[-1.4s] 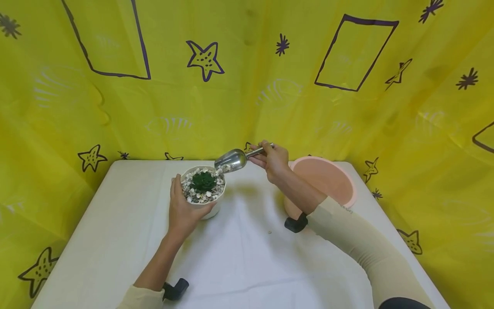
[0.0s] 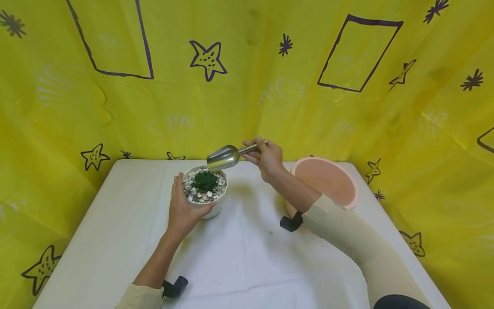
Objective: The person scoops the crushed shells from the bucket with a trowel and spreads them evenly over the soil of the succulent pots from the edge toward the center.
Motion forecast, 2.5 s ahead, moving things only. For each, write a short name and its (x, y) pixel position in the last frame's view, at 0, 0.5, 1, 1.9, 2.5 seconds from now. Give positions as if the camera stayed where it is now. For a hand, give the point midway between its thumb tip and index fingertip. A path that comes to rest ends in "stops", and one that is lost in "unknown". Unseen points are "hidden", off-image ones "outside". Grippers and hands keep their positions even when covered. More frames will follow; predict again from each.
metal scoop trowel: (229, 156) (228, 155) (242, 156) (332, 165) (322, 191)
left hand: (200, 188) (199, 188) (199, 188) (196, 190) (184, 194)
right hand: (258, 140) (259, 139) (277, 142) (371, 149) (338, 168)

